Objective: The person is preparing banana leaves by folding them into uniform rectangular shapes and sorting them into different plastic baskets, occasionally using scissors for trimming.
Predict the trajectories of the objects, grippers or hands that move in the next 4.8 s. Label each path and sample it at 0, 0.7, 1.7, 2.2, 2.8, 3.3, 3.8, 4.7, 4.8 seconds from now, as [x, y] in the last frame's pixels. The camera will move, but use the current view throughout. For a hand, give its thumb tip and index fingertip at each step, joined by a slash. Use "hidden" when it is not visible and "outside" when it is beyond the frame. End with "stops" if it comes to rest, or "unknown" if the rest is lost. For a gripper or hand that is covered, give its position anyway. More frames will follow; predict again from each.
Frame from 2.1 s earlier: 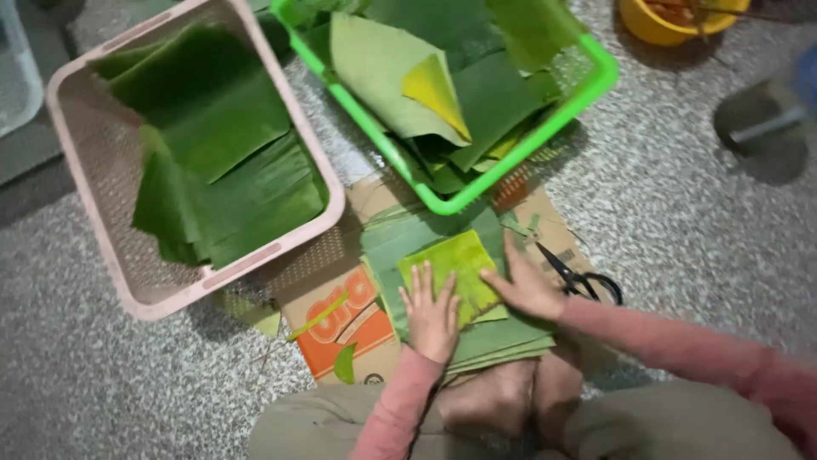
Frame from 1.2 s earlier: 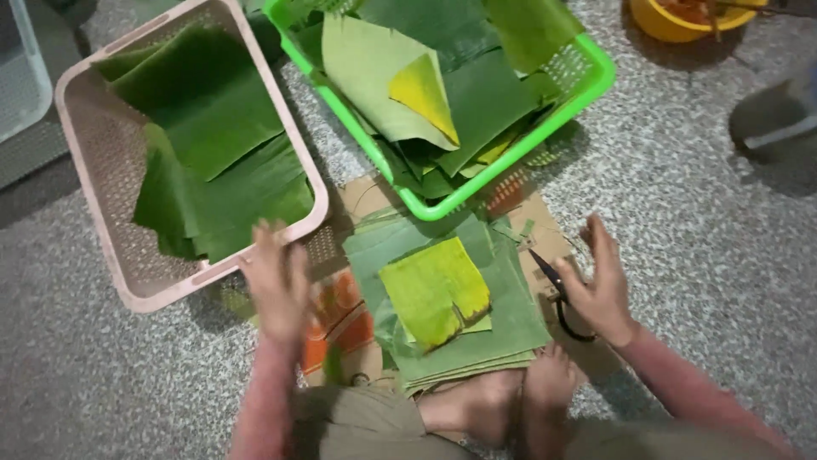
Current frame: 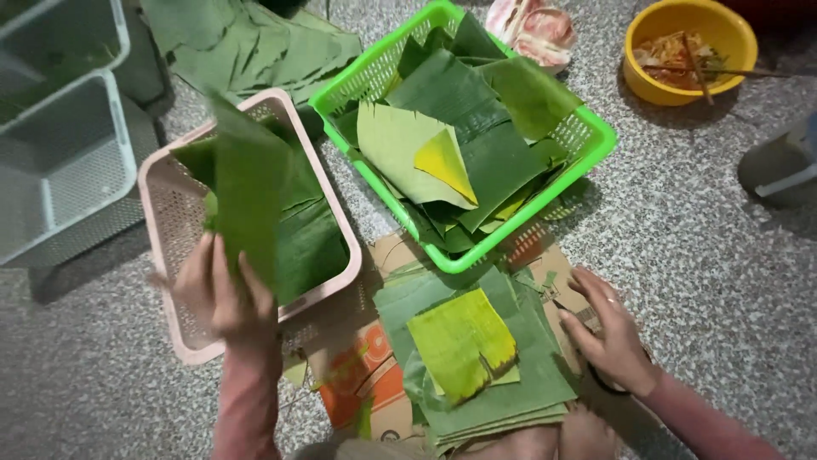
large green banana leaf sheet: [248, 192] [414, 444] [269, 398] [283, 397] [443, 392] [459, 360] [467, 357] [495, 400] [495, 400]
yellow-green banana leaf with pale underside: [398, 151] [398, 151] [398, 151] [398, 151] [398, 151] [398, 151] [398, 151] [459, 340] [455, 394]
small yellow triangular leaf piece: [443, 161] [443, 161] [443, 161] [443, 161] [443, 161] [443, 161] [443, 161] [527, 386] [576, 400]
left hand: [236, 246]/[224, 234] outside/[303, 425] [254, 452]/[258, 429] [263, 434]/[272, 418] [390, 439]/[387, 409] [415, 385]/[398, 355] [482, 391]/[476, 361] [389, 390]/[275, 339] [401, 419]/[383, 362]
right hand: [564, 317]/[573, 272] outside [475, 409]/[430, 357] [463, 391]/[451, 362] [501, 391]/[489, 321] [514, 359]/[503, 320] [523, 298]/[521, 289] [469, 347]/[438, 355] [475, 350]/[434, 373]

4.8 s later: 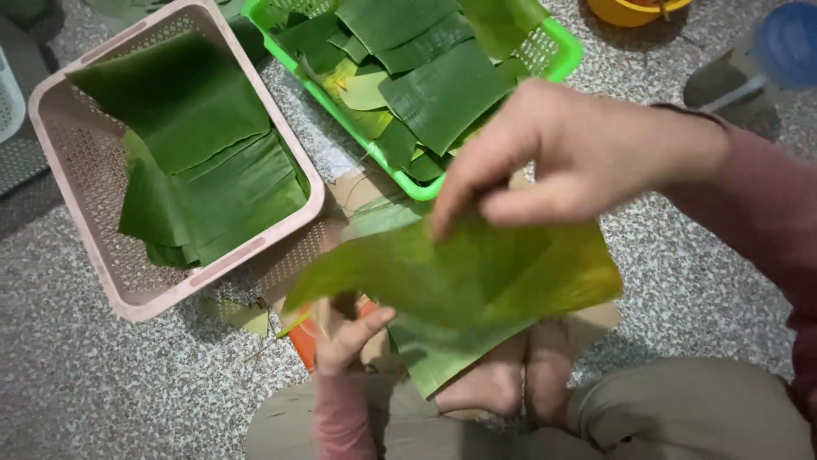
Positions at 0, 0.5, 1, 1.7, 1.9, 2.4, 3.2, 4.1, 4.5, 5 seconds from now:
yellow-green banana leaf with pale underside: [460, 271] [380, 265] [346, 279] [401, 240] [394, 229] [404, 213] [389, 209] [405, 219] [423, 229] [454, 245]
small yellow triangular leaf piece: [581, 262] [530, 243] [480, 73] stops
black scissors: [554, 252] [554, 252] [554, 252] [554, 252] [544, 253] [565, 244] [533, 300] [524, 277] [530, 270] [570, 237]
left hand: [394, 319]/[371, 266] [324, 266]/[326, 256] [311, 298]/[309, 265] [388, 269]/[396, 257] [389, 266]/[398, 254] [404, 249]/[411, 237] [395, 239]/[399, 226] [425, 260]/[425, 246] [445, 269]/[446, 255] [469, 284]/[473, 272]
right hand: [492, 205]/[448, 233] [484, 241]/[463, 229] [424, 137]/[416, 118] [509, 195]/[507, 185] [549, 279]/[559, 268] [556, 272]/[558, 271] [546, 312]/[526, 319] [523, 287]/[516, 308] [523, 276]/[518, 300] [560, 235]/[541, 259]

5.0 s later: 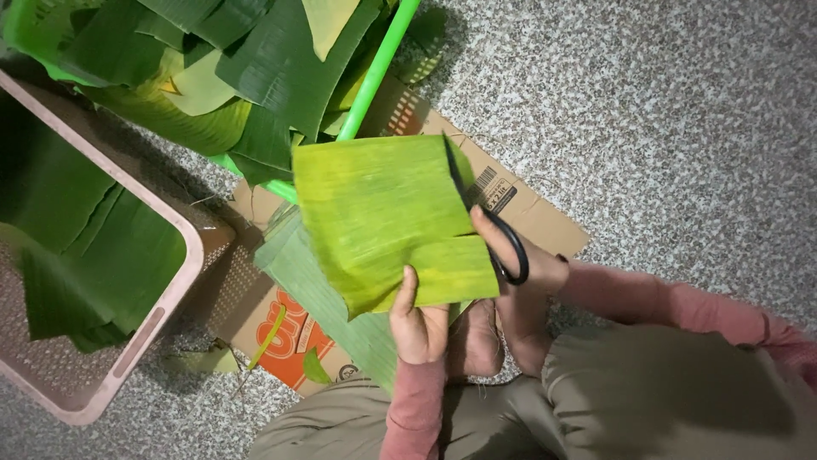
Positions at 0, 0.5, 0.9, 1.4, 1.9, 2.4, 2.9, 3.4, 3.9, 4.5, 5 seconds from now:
yellow-green banana leaf with pale underside: [389, 220] [412, 227] [164, 311] [216, 307] [256, 299] [239, 315] stops
black scissors: [479, 213] [478, 200] [484, 197] [307, 300] stops
green banana leaf with yellowish streaks: hidden hidden hidden [226, 159] outside [137, 449] [248, 364] [331, 407] [361, 335] [376, 272] [361, 278]
left hand: [407, 268]/[415, 247] [420, 276]/[432, 257] [194, 378]/[191, 370] [236, 336]/[242, 327] [242, 326]/[240, 333] [315, 359]/[311, 321] [335, 328]/[325, 308] [364, 316]/[366, 303] [356, 286]/[356, 284] [452, 277]/[402, 232] [446, 277]/[400, 235]
right hand: [471, 210]/[457, 243] [483, 195]/[490, 251] [506, 210]/[521, 195] [326, 143]/[319, 134] [132, 85]/[135, 94] [211, 251]/[229, 275] [378, 286]/[378, 286] [415, 311]/[400, 327] [372, 265]/[381, 259] [412, 222]/[419, 212] [298, 162]/[301, 158]

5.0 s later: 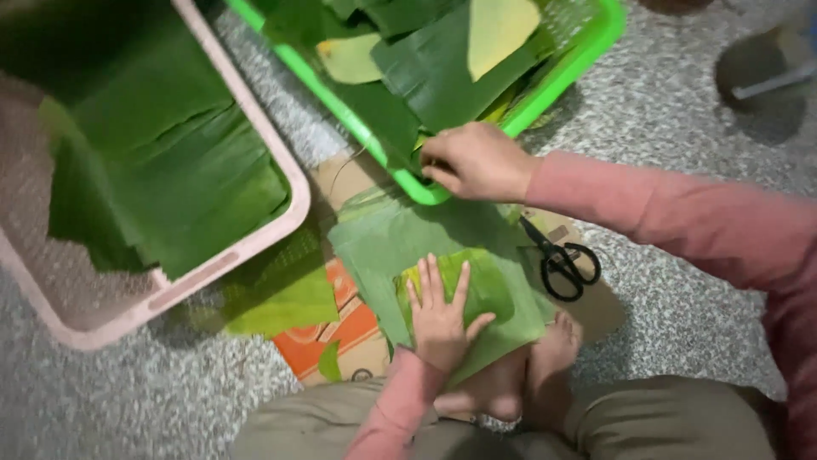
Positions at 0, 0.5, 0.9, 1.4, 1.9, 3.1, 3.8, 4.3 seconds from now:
green banana leaf with yellowish streaks: [466, 291] [459, 317] [475, 316] stops
dark green rectangular leaf piece: [437, 74] [437, 74] [437, 74] [427, 27] [428, 229] [385, 46] stops
small narrow green leaf piece: hidden hidden hidden hidden hidden hidden [404, 228] [423, 273]
left hand: [497, 316]/[467, 264] [508, 329]/[469, 272] [445, 312]/[430, 276] [464, 323]/[465, 302] [453, 315]/[446, 296] [418, 290]/[444, 278] [363, 277]/[427, 261] [416, 291]/[410, 276]
right hand: [431, 167]/[429, 164] [468, 266]/[469, 256] [498, 138]/[500, 125] outside [481, 187]/[474, 183] [469, 136]/[468, 137] [463, 241]/[440, 243] [466, 309]/[455, 301]

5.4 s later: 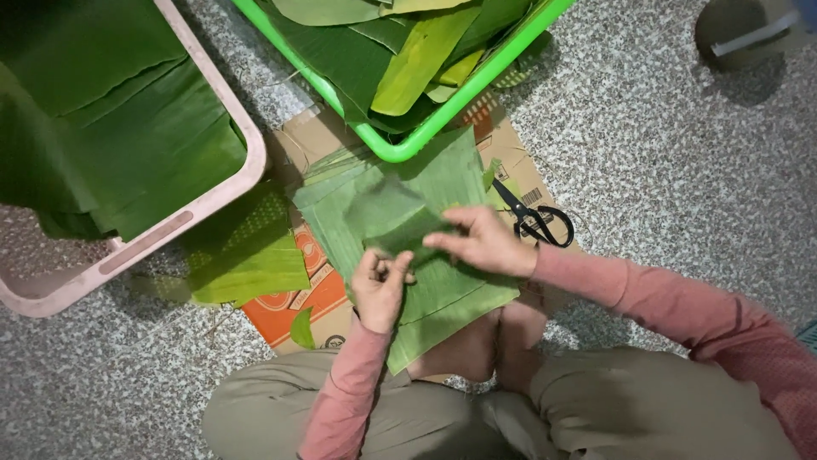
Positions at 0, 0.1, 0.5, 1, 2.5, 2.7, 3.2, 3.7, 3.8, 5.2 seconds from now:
small narrow green leaf piece: [396, 220] [402, 193] [403, 251] [414, 262] [394, 239] [394, 239] [394, 239] [394, 239] [394, 239] hidden
lime-green banana leaf with small tear: [421, 64] [421, 64] [421, 64] [421, 64] [370, 137] [417, 238] [418, 228] [449, 303] [449, 305] [421, 247]
left hand: [407, 257]/[396, 262] [370, 246]/[390, 245] [369, 247]/[379, 229] [404, 284]/[408, 260] [344, 258]/[375, 242] [298, 251]/[339, 218] [392, 262]/[384, 246] [401, 282]/[401, 281] [403, 282]/[403, 285] [443, 276]/[414, 238]
right hand: [431, 241]/[431, 239] [439, 207]/[438, 205] [430, 254]/[426, 251] [432, 261]/[436, 227] [492, 134]/[470, 132] [471, 173]/[464, 172] [464, 238]/[452, 218] [511, 259]/[470, 255] [479, 243]/[466, 244] [452, 228]/[471, 177]

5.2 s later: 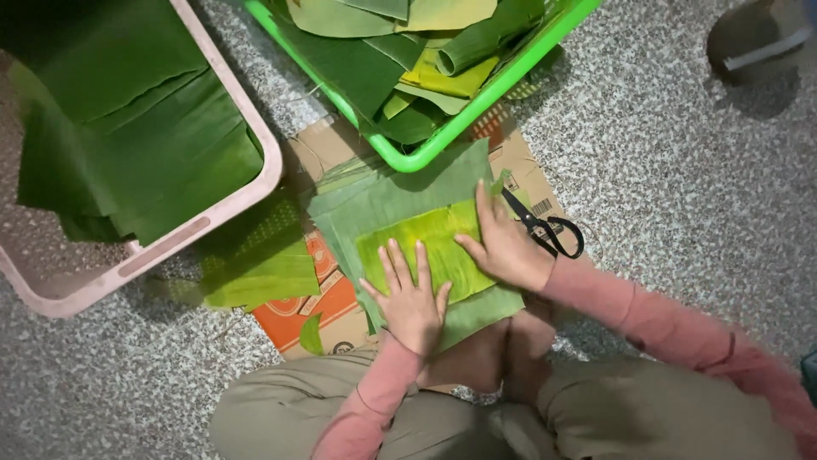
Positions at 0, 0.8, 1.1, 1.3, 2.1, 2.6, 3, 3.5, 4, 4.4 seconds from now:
yellow-green banana leaf with pale underside: [259, 259] [259, 259] [236, 265] [242, 257] [428, 257] [428, 251] [424, 251] [421, 259] stops
left hand: [449, 282]/[421, 243] [298, 264]/[264, 251] [298, 254]/[269, 243] [270, 260]/[266, 261] [442, 313]/[450, 296] [444, 279]/[429, 258] [453, 272]/[446, 237] [455, 272]/[447, 237] [209, 275]/[165, 233] [144, 206]/[102, 218]
right hand: [458, 234]/[479, 183] [418, 285]/[396, 250] [416, 286]/[395, 249] [415, 284]/[393, 248] [458, 209]/[448, 196] [457, 227]/[464, 175] [481, 235]/[476, 173] [522, 188]/[517, 155] [524, 205]/[512, 175] [531, 215]/[517, 188]

